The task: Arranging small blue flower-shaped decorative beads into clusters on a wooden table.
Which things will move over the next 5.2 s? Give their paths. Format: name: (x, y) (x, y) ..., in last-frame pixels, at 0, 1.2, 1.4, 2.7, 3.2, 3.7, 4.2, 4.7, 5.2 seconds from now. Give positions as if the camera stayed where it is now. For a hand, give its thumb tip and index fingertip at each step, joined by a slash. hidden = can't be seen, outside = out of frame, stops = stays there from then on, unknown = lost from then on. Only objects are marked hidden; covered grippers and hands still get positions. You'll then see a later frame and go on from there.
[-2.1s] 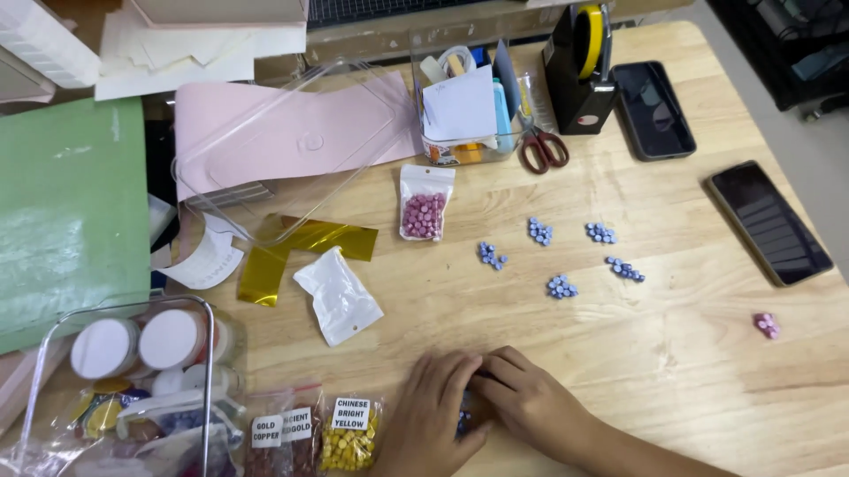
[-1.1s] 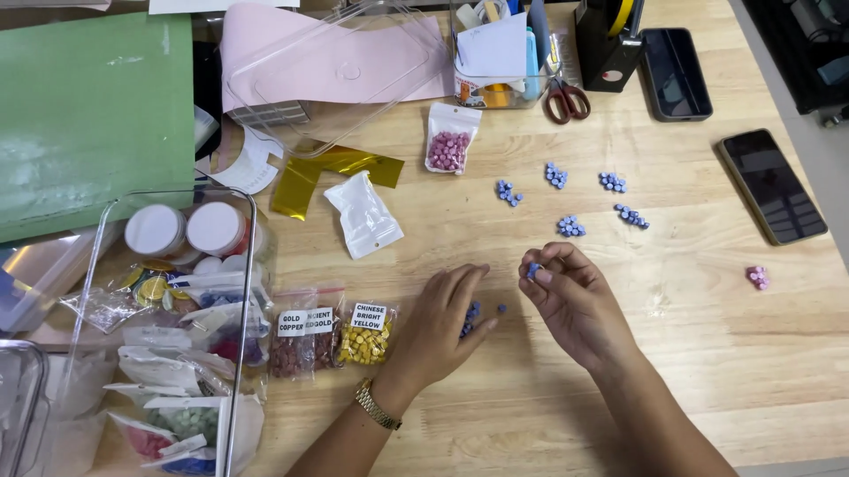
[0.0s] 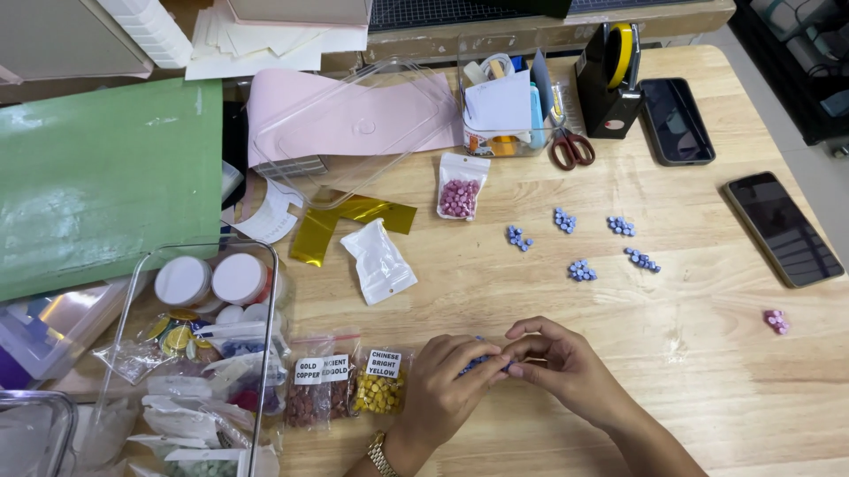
left hand: (508, 363)/(506, 356) (507, 365)/(492, 365) (508, 366)/(494, 365) (482, 343)/(483, 342) (473, 332)/(476, 321) (483, 324)/(481, 307) (483, 318)/(481, 275) (455, 340)/(462, 295) (449, 342)/(454, 290)
right hand: (512, 368)/(507, 340) (533, 344)/(531, 330) (532, 342)/(532, 330) (493, 301)/(483, 296) (521, 353)/(515, 326) (521, 326)/(517, 316) (509, 316)/(508, 289) (485, 337)/(477, 329) (482, 329)/(479, 322)

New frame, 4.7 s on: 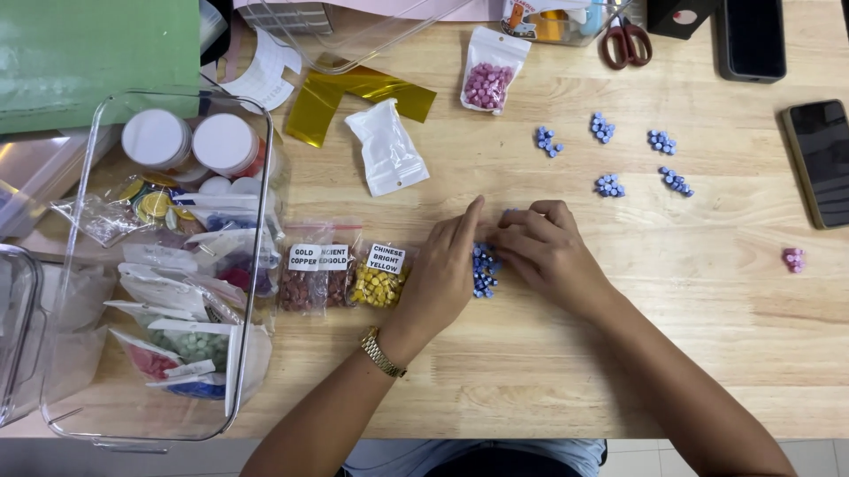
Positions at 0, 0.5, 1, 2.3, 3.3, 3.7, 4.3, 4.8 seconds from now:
right hand: (498, 247)/(491, 237) (495, 239)/(493, 231) (503, 261)/(496, 246) (498, 245)/(487, 237) (487, 254)/(479, 245) (487, 247)/(482, 241) (501, 239)/(495, 232) (488, 243)/(492, 194)

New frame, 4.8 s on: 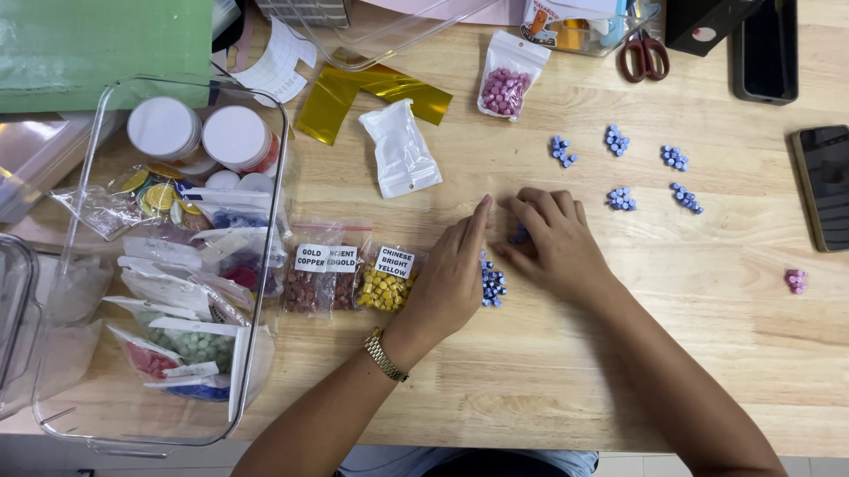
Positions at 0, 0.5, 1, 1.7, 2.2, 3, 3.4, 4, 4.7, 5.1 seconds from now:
small cluster of blue beads: (520, 235) (514, 215) (508, 197) stops
left hand: (472, 254)/(491, 194) (563, 368)/(581, 335) unknown
right hand: (498, 250)/(504, 201) (476, 185)/(464, 173) (575, 228)/(558, 220) (567, 285)/(556, 274) (516, 296)/(512, 291) (508, 287)/(505, 277) (505, 277)/(499, 266) (537, 252)/(536, 246) (500, 274)/(494, 268) (517, 263)/(515, 259)

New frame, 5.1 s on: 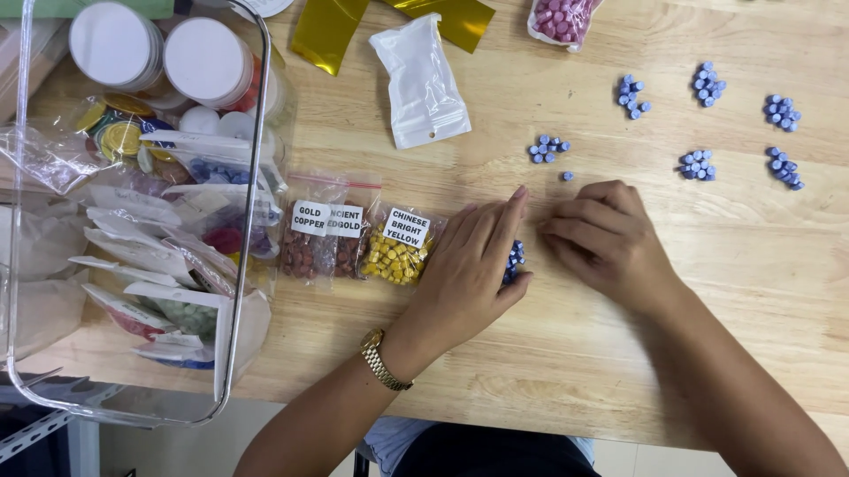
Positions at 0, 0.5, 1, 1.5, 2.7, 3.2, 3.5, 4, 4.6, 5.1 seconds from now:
small cluster of blue beads: hidden hidden hidden hidden hidden hidden (589, 245) hidden hidden (607, 243)
right hand: (547, 233)/(544, 227) (581, 222)/(581, 220) (577, 244)/(578, 237) (514, 259)/(511, 252) (525, 232)/(515, 221) (534, 230)/(529, 218) (566, 242)/(565, 230) (515, 249)/(507, 246) (556, 244)/(555, 240) (580, 270)/(607, 219)

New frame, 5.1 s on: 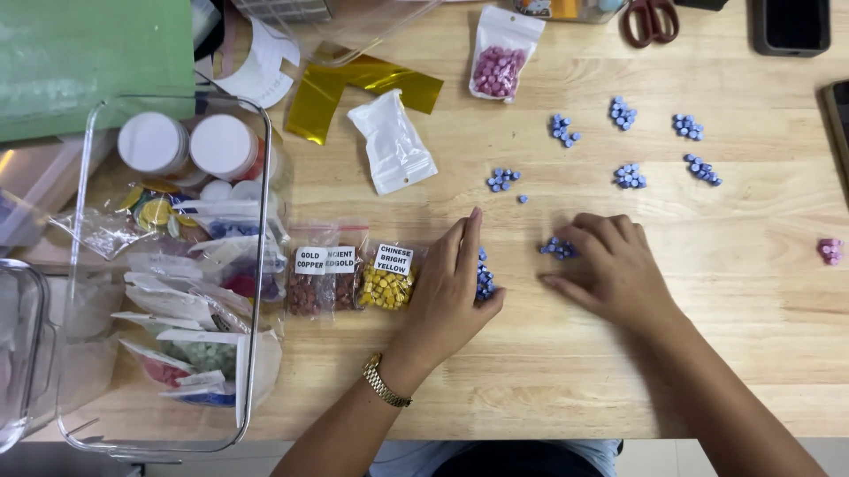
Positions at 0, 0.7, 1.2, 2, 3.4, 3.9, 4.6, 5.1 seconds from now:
small cluster of blue beads: (558, 248) hidden hidden hidden (566, 210) stops
labeled bag of yellow beads: (389, 277) (389, 277) (389, 277) (389, 277) (389, 277) (389, 277) (414, 286) (420, 281)
left hand: (501, 291)/(479, 212) (542, 202)/(514, 167) (513, 167)/(509, 174) (510, 161)/(506, 163) (500, 319)/(512, 297) (464, 286)/(479, 265) (430, 273)/(443, 254) (427, 275)/(453, 259)
right hand: (545, 276)/(558, 229) (560, 241)/(564, 232) (570, 231)/(575, 232) (533, 185)/(543, 182) outside (487, 402)/(469, 354) (440, 337)/(438, 286) (442, 311)/(433, 281)

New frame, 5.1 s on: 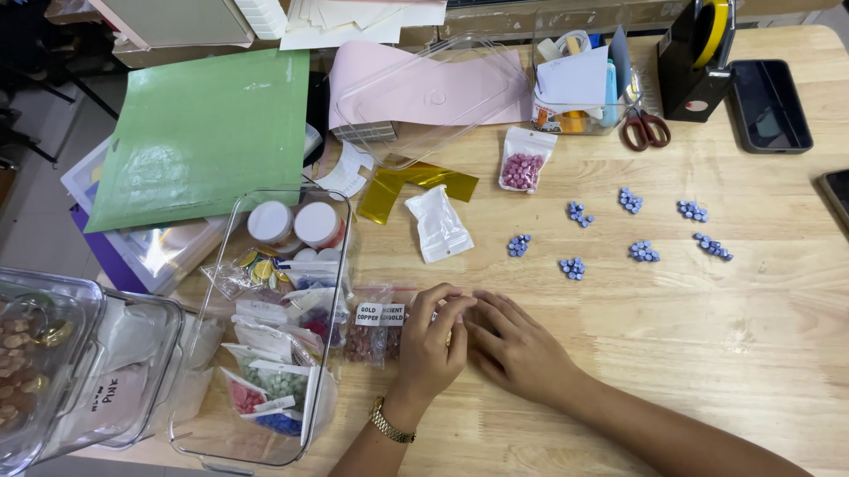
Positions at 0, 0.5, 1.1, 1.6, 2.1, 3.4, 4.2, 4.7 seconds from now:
large pile of blue beads: hidden hidden hidden (542, 373) (550, 350) (532, 341) stops
left hand: (453, 315)/(473, 301) (451, 315)/(472, 301) (462, 316)/(479, 307) (565, 423)/(554, 325) (559, 375)/(571, 362) (541, 340)/(547, 313) (529, 341)/(540, 302) (531, 339)/(544, 299)
right hand: (466, 350)/(460, 324) (483, 346)/(466, 321) (511, 371)/(498, 348) (611, 369)/(600, 355) (600, 351)/(588, 348) (564, 336)/(557, 322) (537, 342)/(533, 330) (541, 342)/(535, 326)

